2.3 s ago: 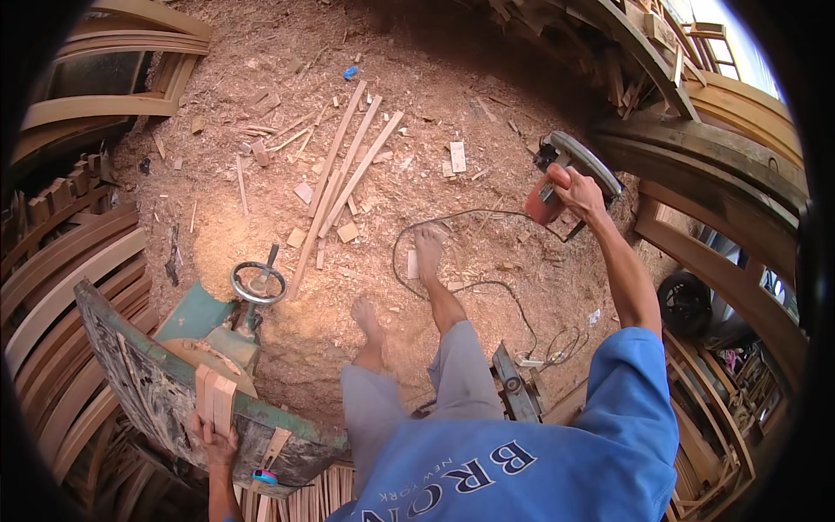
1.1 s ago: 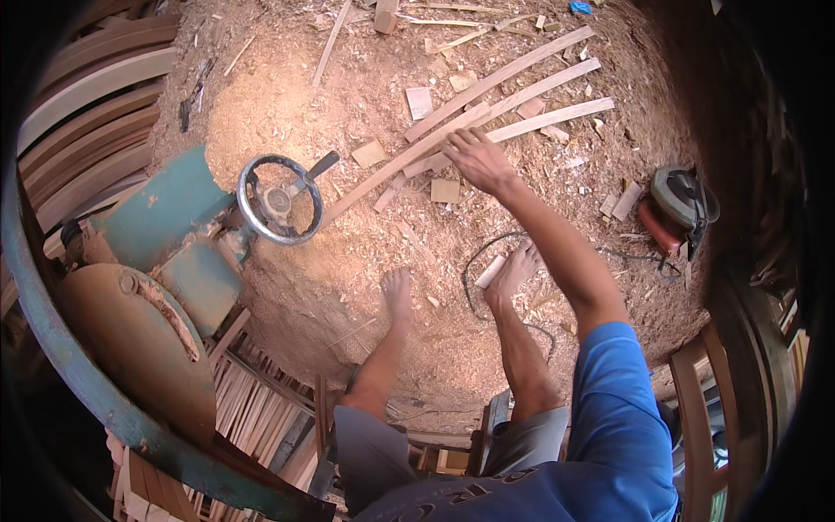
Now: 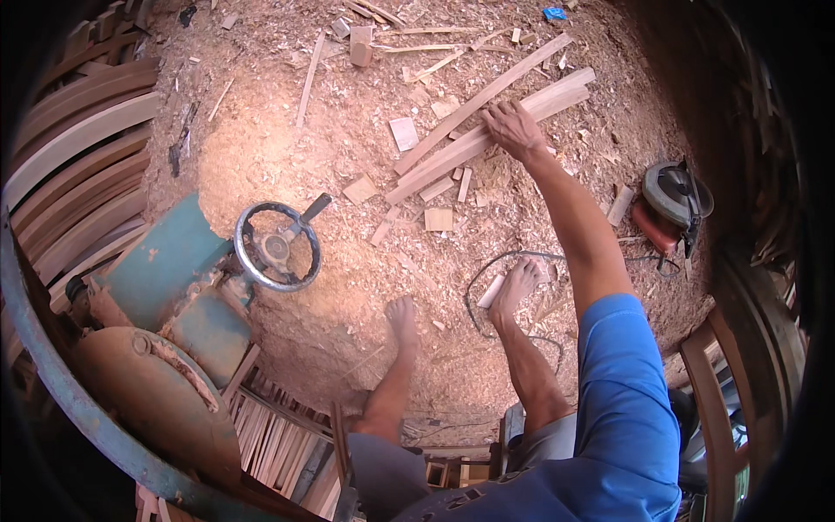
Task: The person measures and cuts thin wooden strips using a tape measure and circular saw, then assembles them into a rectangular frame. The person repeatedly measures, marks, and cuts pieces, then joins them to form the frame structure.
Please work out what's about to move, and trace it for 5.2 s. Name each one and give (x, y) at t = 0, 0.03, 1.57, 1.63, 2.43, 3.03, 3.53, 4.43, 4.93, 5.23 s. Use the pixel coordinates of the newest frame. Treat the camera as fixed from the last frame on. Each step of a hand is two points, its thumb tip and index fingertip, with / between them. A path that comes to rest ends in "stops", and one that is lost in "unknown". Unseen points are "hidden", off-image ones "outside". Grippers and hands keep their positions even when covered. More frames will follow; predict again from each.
left hand: (414, 309)/(413, 297) (413, 309)/(414, 297) (232, 453)/(182, 444) (234, 463)/(179, 443) unknown
right hand: (495, 125)/(485, 109) (496, 126)/(486, 110) outside unknown

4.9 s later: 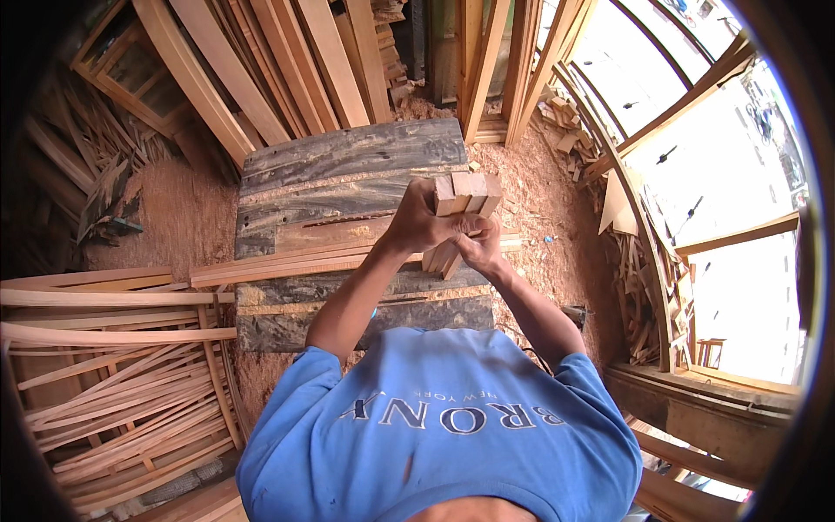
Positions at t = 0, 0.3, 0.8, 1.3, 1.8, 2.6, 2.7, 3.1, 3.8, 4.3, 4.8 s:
bundle of short wooden strips: (458, 218) (464, 218) (448, 212) (439, 211) (452, 212) (403, 154) (384, 163) (362, 252) (359, 287) (358, 245) (375, 262)
left hand: (478, 222)/(480, 190) (479, 230)/(486, 188) (472, 223)/(480, 174) (466, 203)/(468, 160) (482, 202)/(481, 171) (373, 86)/(366, 74) (330, 99)/(324, 91) (275, 227)/(279, 219) (293, 248)/(292, 246) (396, 259)/(386, 254) (394, 262)/(396, 258)
right hand: (437, 234)/(447, 211) (440, 233)/(451, 212) (424, 231)/(429, 212) (414, 234)/(423, 214) (433, 236)/(438, 203) (430, 235)/(465, 201) (442, 239)/(471, 206) (436, 277)/(438, 250) (425, 329)/(432, 302) (414, 309)/(426, 286) (423, 305)/(425, 296)

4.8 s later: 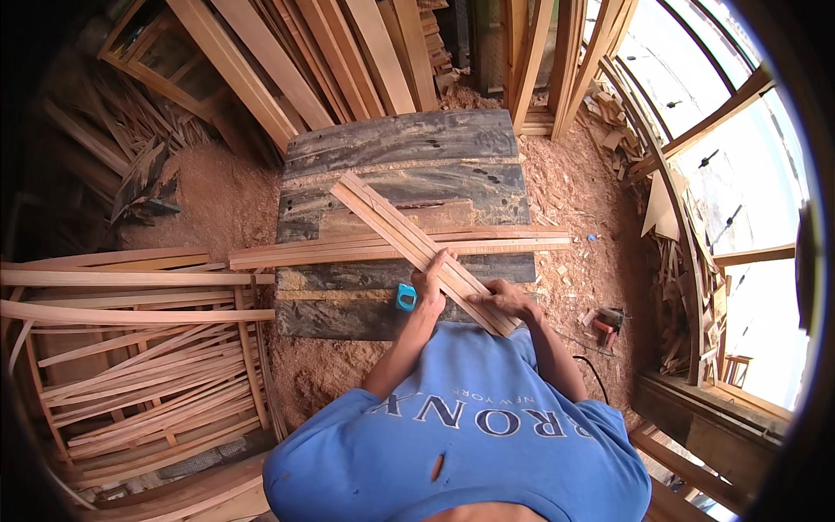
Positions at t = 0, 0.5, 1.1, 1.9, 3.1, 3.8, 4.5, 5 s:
bundle of short wooden strips: (424, 253) (419, 247) (415, 245) (416, 245) (440, 236) (463, 250) (455, 231) (521, 283)
left hand: (443, 254)/(445, 250) (445, 251)/(443, 245) (444, 252)/(433, 241) (450, 248)/(437, 237) (484, 278)/(482, 260) (489, 288)/(483, 276) (476, 249)/(471, 238) (503, 305)/(503, 286)
right hand: (470, 300)/(472, 290) (499, 312)/(498, 309) (504, 299)/(497, 304) (531, 270)/(526, 286) (499, 267)/(498, 248) (579, 309)/(584, 284) (538, 292)/(539, 272) (544, 291)/(536, 261)

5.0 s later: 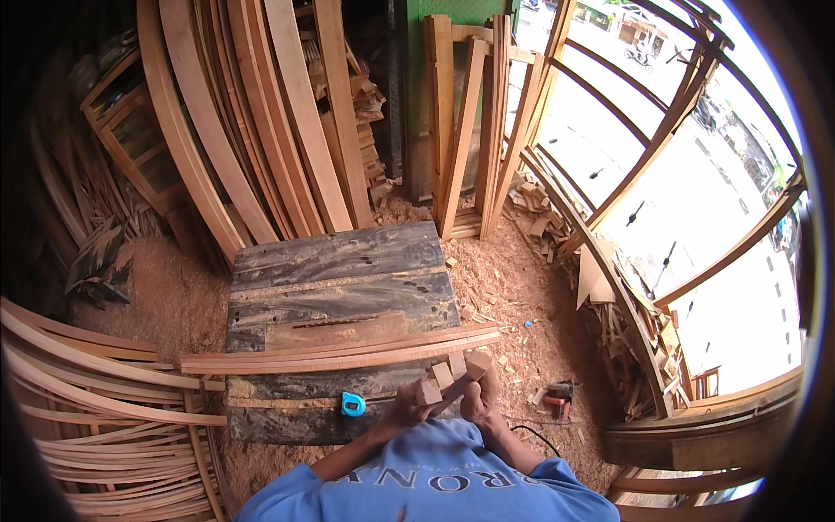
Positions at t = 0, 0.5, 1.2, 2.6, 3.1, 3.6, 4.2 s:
bundle of short wooden strips: (451, 378) (456, 376) (471, 382) (480, 411) (502, 394) (438, 360) (377, 294)
left hand: (441, 400)/(438, 384) (450, 396)/(443, 383) (465, 407)/(461, 391) (461, 425)/(463, 400) (471, 419)/(466, 401) (432, 386)/(422, 340) (366, 314)/(368, 280)
right hand: (468, 381)/(459, 358) (472, 373)/(471, 349) (479, 390)/(491, 356) (473, 436)/(477, 378) (486, 416)/(485, 383) (533, 316)/(526, 303) (494, 305)/(517, 298)

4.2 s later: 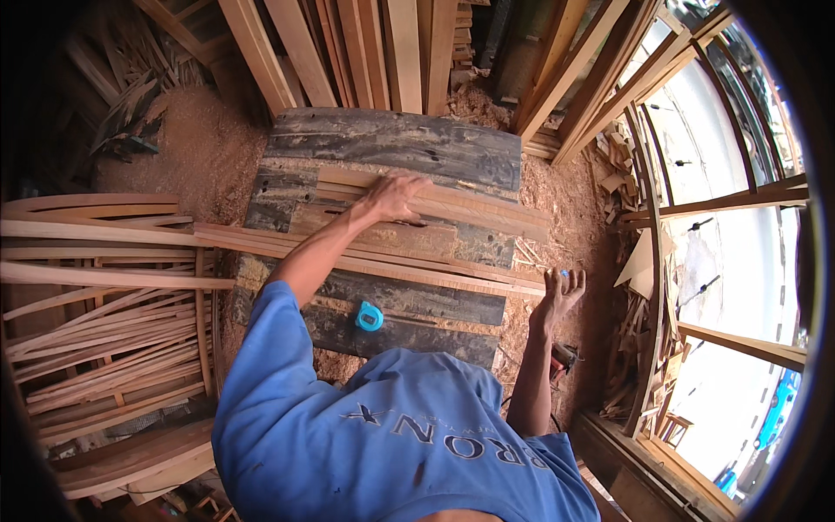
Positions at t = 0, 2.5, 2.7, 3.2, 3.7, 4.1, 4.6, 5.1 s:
bundle of short wooden strips: (434, 202) (412, 140) stops
left hand: (415, 220)/(429, 183) (428, 348)/(417, 346) (411, 329)/(408, 323) (389, 319)/(377, 297) (378, 279)/(372, 273) (368, 267)/(360, 266) (353, 267)/(335, 269) (382, 277)/(380, 263)
right hand: (557, 271)/(581, 272) (466, 354)/(461, 357) (458, 342)/(460, 340) (423, 326)/(419, 314) (451, 289)/(455, 254) (453, 286)/(452, 251) (449, 289)/(450, 258) (447, 293)/(450, 261)

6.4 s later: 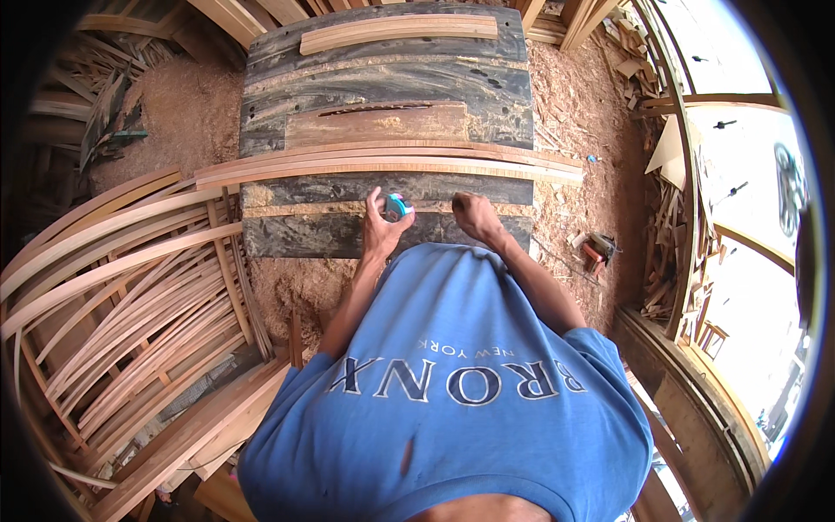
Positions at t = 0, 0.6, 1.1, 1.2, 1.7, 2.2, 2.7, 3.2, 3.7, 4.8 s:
blue tape measure: (394, 207) (465, 253) (387, 185) (352, 176) (340, 180) (344, 169) (346, 173) stops
dark pencil: (437, 202) (498, 229) (605, 214) (611, 205) (589, 184) (590, 182) (601, 200) (568, 177) (506, 218) (507, 215)
left hand: (415, 216)/(381, 188) (476, 250)/(473, 223) (402, 193)/(393, 192) (375, 170)/(362, 169) (359, 168)/(348, 168) (358, 164)/(345, 165) (361, 165)/(349, 173) (364, 163)/(354, 167) (367, 163)/(349, 171) (367, 161)/(351, 164)
right hand: (457, 206)/(455, 205) (479, 240)/(480, 245) (597, 197)/(587, 201) (601, 187)/(593, 192) (577, 177)/(578, 187) (580, 180)/(579, 186) (600, 187)/(593, 192) (561, 158)/(546, 177) (489, 213)/(493, 237) (491, 206)/(492, 230)

